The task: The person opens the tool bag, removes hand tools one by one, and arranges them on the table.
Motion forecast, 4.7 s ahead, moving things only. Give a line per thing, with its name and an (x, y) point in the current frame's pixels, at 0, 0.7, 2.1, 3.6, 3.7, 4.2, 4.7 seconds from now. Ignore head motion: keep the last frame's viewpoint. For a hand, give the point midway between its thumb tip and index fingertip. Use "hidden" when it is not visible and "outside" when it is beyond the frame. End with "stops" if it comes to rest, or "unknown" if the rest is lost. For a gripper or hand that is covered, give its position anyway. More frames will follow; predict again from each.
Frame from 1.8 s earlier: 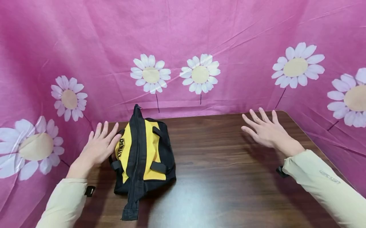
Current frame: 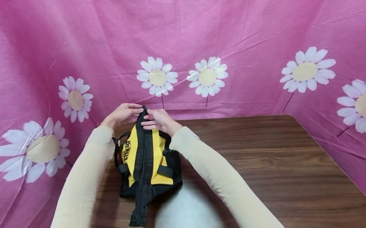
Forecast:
black and yellow tool bag: (149, 161) (148, 160) (148, 160) (155, 151) stops
left hand: (145, 108) (147, 106) (148, 106) (144, 121) (144, 120) (141, 117) (140, 114)
right hand: (149, 111) (148, 112) (147, 121) (152, 139) (153, 142) (155, 159) (154, 174)

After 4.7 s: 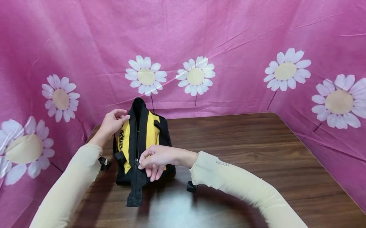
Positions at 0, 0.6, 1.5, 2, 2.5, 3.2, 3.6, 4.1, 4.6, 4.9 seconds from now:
left hand: (129, 113) (132, 137) (129, 151) (125, 148) (121, 141) (135, 137) (136, 142) (136, 141) (130, 140) (125, 146)
right hand: (143, 171) (142, 171) (143, 173) (143, 199) (138, 168) (138, 133) (139, 137) (144, 136) (161, 131) (163, 132)

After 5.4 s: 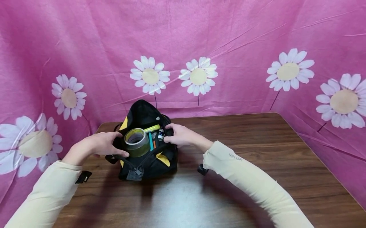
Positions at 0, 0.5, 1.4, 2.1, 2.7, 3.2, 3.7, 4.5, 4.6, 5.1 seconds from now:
left hand: (126, 146) (112, 139) (118, 143) (116, 153) (120, 155) (123, 162) (124, 163) (129, 153) (129, 155) (132, 159)
right hand: (168, 134) (174, 128) (176, 130) (176, 141) (176, 152) (176, 150) (168, 141) (147, 132) (152, 137) (157, 143)

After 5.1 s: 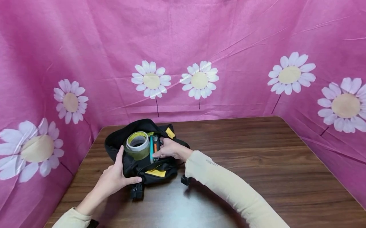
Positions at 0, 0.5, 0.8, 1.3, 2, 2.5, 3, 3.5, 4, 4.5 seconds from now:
orange and black utility knife: (156, 147) (156, 145) (155, 146) (154, 141) (173, 128) (190, 135) (190, 142) stops
left hand: (133, 163) (135, 165) (135, 167) (129, 168) (123, 170) (123, 172) stops
right hand: (158, 147) (158, 149) (158, 150) (158, 147) (179, 134) (195, 141) (195, 147) (197, 149) (195, 143) (164, 121)

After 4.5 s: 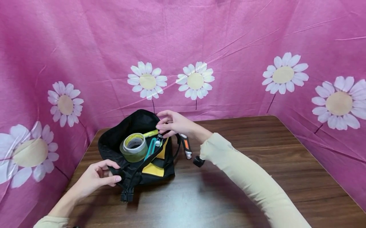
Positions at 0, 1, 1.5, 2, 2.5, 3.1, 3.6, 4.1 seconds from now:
thin white tape roll with yellow core: (135, 142) (134, 143) (135, 143) (136, 145) (136, 140) (172, 129) (189, 129) (196, 133)
right hand: (160, 122) (146, 141) (146, 143) (144, 143) (146, 134) (182, 124) (199, 126) (207, 132)

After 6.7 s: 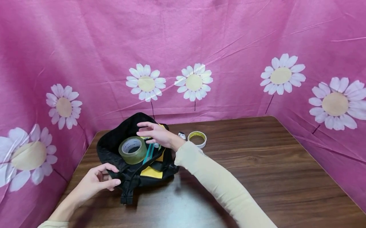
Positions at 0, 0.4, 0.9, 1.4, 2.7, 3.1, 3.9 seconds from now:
wide clear packing tape roll: (133, 150) (133, 150) (132, 149) (132, 149) (134, 151) (133, 152) (138, 134)
left hand: (118, 179) (118, 178) (116, 169) (118, 168) (116, 172) stops
right hand: (140, 129) (140, 133) (139, 137) (140, 142) (142, 145) (140, 144) (147, 122)

